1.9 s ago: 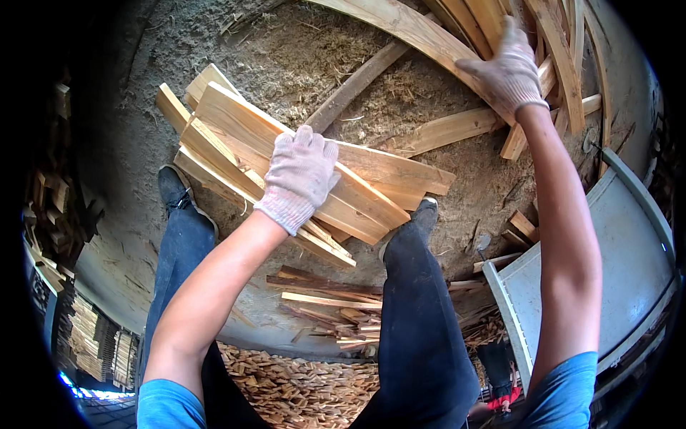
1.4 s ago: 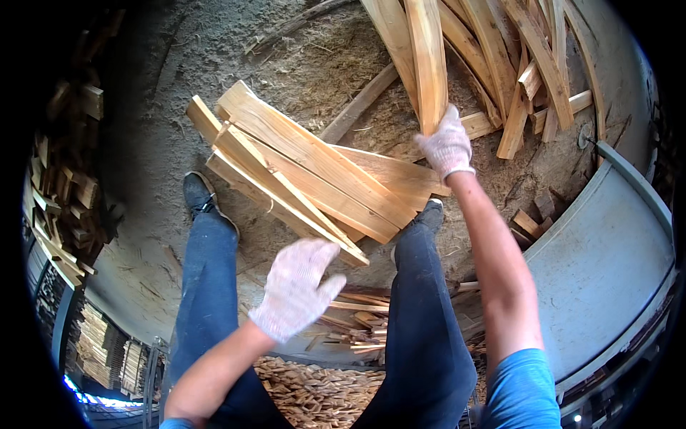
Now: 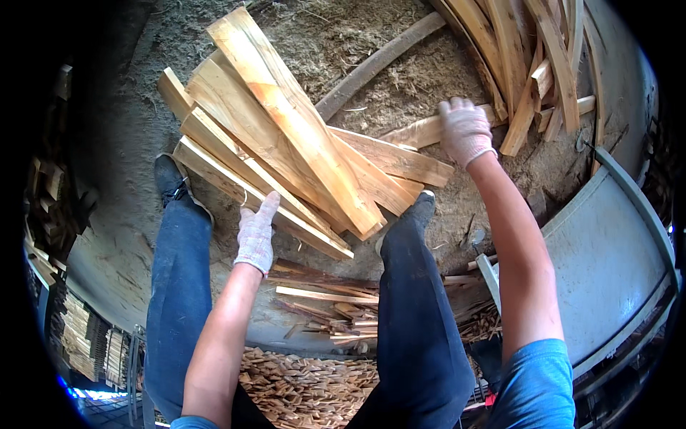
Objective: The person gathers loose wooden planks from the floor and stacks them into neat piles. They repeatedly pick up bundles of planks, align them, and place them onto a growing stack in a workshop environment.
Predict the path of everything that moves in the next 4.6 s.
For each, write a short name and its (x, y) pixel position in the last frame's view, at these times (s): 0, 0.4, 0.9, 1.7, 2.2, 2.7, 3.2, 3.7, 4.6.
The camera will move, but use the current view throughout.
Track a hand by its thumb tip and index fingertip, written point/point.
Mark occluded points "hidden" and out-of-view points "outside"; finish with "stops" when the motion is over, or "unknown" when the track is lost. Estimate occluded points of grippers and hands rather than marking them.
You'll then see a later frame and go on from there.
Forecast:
large bundle of wooden planks: (281, 156) (281, 156) (281, 156) (281, 156) (281, 156) (281, 156) (277, 152) (250, 157) (59, 300)
small bunch of wooden planks: hidden hidden (448, 37) (445, 28) (293, 102) (336, 106) hidden hidden hidden
left hand: (276, 194)/(255, 200) (267, 199)/(252, 204) (282, 218)/(256, 212) (234, 209)/(247, 212) (250, 212)/(255, 207) (240, 199)/(262, 196) (251, 196)/(275, 187) (241, 204)/(270, 191) (136, 386)/(137, 354)
right hand: (451, 129)/(448, 111) (435, 124)/(438, 96) (471, 175)/(495, 155) (448, 82)/(477, 66) (358, 177)/(379, 130) (455, 223)/(463, 212) (337, 97)/(355, 121) (320, 123)/(322, 127) (98, 315)/(131, 264)

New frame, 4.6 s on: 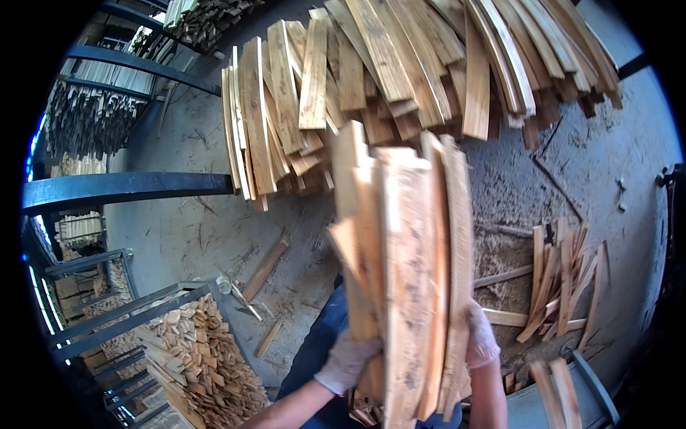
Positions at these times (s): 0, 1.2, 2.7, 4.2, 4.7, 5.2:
large bundle of wooden planks: (405, 273) (324, 76) (324, 76) hidden hidden hidden
left hand: (380, 338)/(383, 325) (314, 104)/(289, 98) (571, 45)/(562, 43) (656, 200)/(651, 201) (575, 263)/(583, 278) (582, 262)/(585, 282)
right hand: (468, 305)/(453, 299) (393, 391)/(401, 380) (548, 293)/(537, 286) (606, 187)/(587, 179) (576, 242)/(562, 261) (550, 260)/(540, 267)

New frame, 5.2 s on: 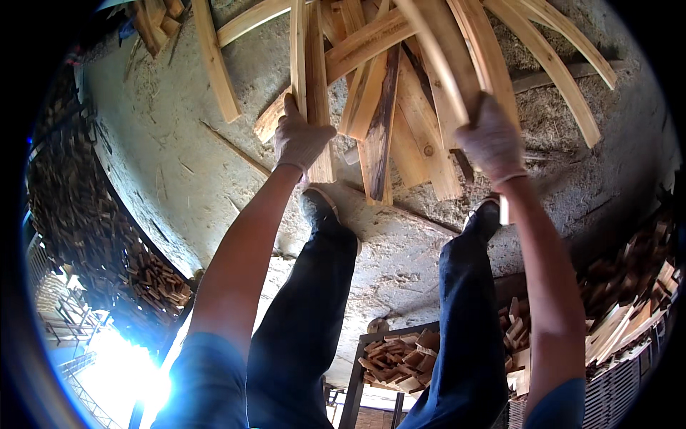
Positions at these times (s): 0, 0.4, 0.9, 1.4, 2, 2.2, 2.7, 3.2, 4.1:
dark bark-edged wood strip: (383, 123) (383, 123) (428, 151) (540, 235) (493, 273) (437, 237) hidden hidden hidden
pale wooden plank: (299, 59) (313, 51) (323, 54) (364, 83) (352, 75) stops
wooden plank with dark marks: (439, 59) (535, 57) (535, 57) (535, 57) (535, 57) (535, 57) (535, 57) (535, 57) hidden
dark wood scrap: (463, 166) (463, 166) (463, 166) (463, 166) hidden hidden hidden (461, 169) (346, 237)
left hand: (328, 130)/(286, 97) (331, 128)/(301, 96) (340, 146)/(329, 113) (387, 207)/(355, 172) (485, 351)/(486, 304) (446, 332)/(447, 313) (271, 152)/(252, 129) (352, 147)/(321, 119) (374, 244)/(375, 230)
right hand: (463, 126)/(472, 106) (375, 155)/(407, 130) (424, 131)/(424, 132) (536, 264)/(538, 263) (532, 298)/(521, 287) (490, 289)/(466, 267) (476, 156)/(494, 153) (460, 174)/(480, 180) (467, 155)/(467, 160)

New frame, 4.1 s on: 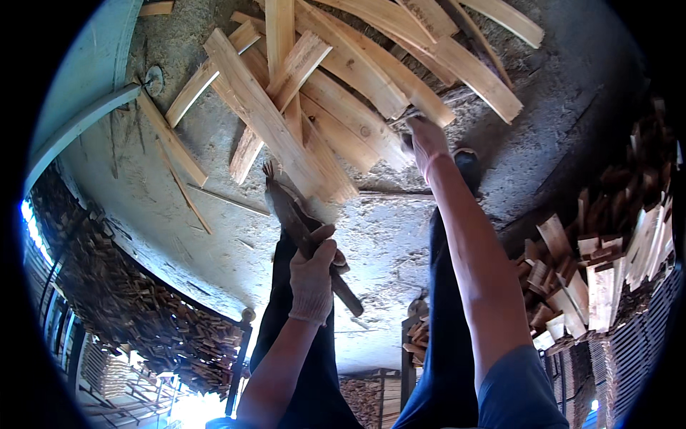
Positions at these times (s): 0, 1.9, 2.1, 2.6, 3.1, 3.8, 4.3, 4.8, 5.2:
flat tan wooden plank: (170, 137) (167, 163) (185, 162) (208, 140) (256, 142) (253, 130) (204, 250) outside hidden
bundle of wide wooden planks: (332, 113) (332, 113) (332, 113) (305, 110) (336, 117) (323, 120) (313, 194) (398, 330) (414, 273)
left hand: (335, 241)/(336, 229) (202, 147)/(193, 150) (229, 152)/(225, 154) (276, 160)/(275, 156) (278, 147)/(274, 149) (271, 115)/(288, 105) (256, 217)/(285, 197) (351, 364)/(359, 331) (395, 269)/(402, 268)
right hand: (407, 120)/(410, 124) (255, 30)/(231, 12) (244, 43)/(207, 22) (350, 127)/(366, 79) (362, 58)/(365, 52) (309, 88)/(318, 84) (321, 171)/(310, 173) (424, 356)/(408, 332) (441, 255)/(425, 255)

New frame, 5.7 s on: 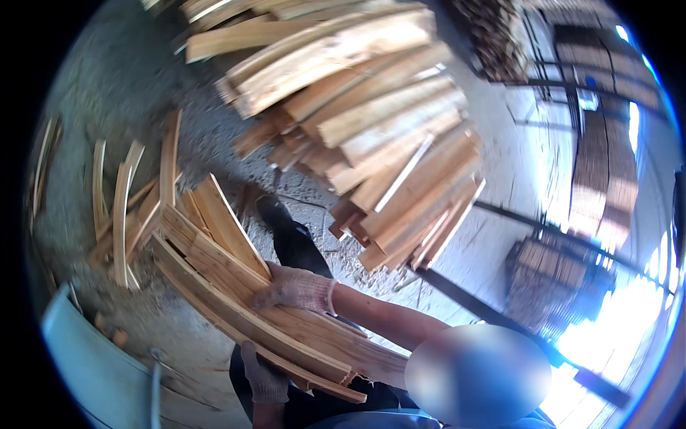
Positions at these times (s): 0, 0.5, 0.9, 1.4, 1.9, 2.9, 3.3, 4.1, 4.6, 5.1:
bundle of wide wooden planks: (252, 295) (475, 256) (430, 207) (430, 207) (430, 207) hidden hidden hidden hidden hidden
light wooden plank: (121, 209) (121, 209) (121, 209) (121, 209) (121, 209) (116, 223) (140, 242) (145, 271) stops
long orange-tan wooden plank: (169, 159) (169, 159) (169, 159) (169, 159) (169, 159) (176, 184) (182, 200) (166, 253) stops
narrow brown wood strip: hidden hidden hidden hidden (122, 204) (122, 204) (122, 204) (109, 204) (77, 273) hidden
left hand: (240, 342)/(256, 327) (454, 290)/(446, 282) (411, 298)/(411, 272) (318, 285)/(292, 267) (230, 323)/(217, 320) (128, 225)/(108, 207) (137, 245)/(128, 227) (198, 247)/(200, 247) (157, 273)/(165, 265) (143, 267)/(153, 262)
right hand: (255, 307)/(254, 270) (494, 294)/(499, 279) (449, 230)/(476, 236) (452, 240)/(473, 239) (355, 267)/(358, 232) (181, 166)/(162, 165) (185, 198)/(172, 182) (160, 180)/(165, 174) (163, 256)/(178, 245) (48, 192)/(40, 177)

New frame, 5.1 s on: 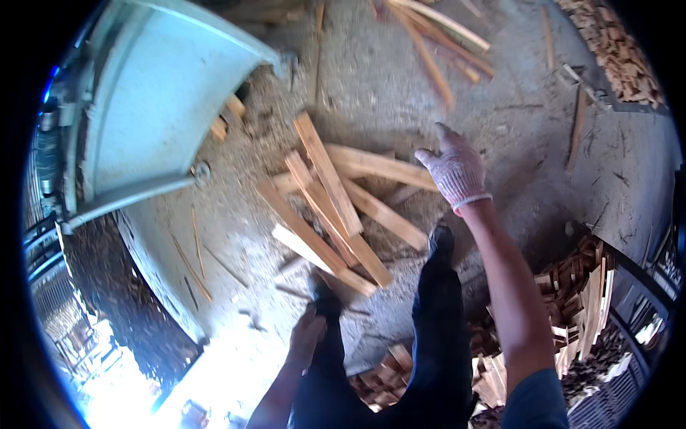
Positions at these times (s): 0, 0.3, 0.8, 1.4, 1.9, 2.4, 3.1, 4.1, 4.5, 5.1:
bundle of narrow wooden planks: (338, 204) (338, 204) (332, 206) (344, 234) (336, 234) (321, 267) (300, 281) outside outside hidden
left hand: (322, 322)/(323, 313) (369, 227)/(351, 224) (350, 207)/(315, 198) (318, 270)/(311, 274) (339, 252)/(344, 251) (327, 280)/(336, 279) (301, 281)/(316, 271) outside/(370, 419) (405, 417)/(412, 411) (361, 390)/(361, 385)
right hand: (417, 155)/(442, 124) (422, 199)/(425, 171) (382, 177)/(381, 167) (383, 237)/(392, 236) (348, 237)/(355, 238) (334, 272)/(348, 270) (301, 259)/(325, 259) outside/(341, 417) (340, 426)/(332, 415) (583, 306)/(584, 285)

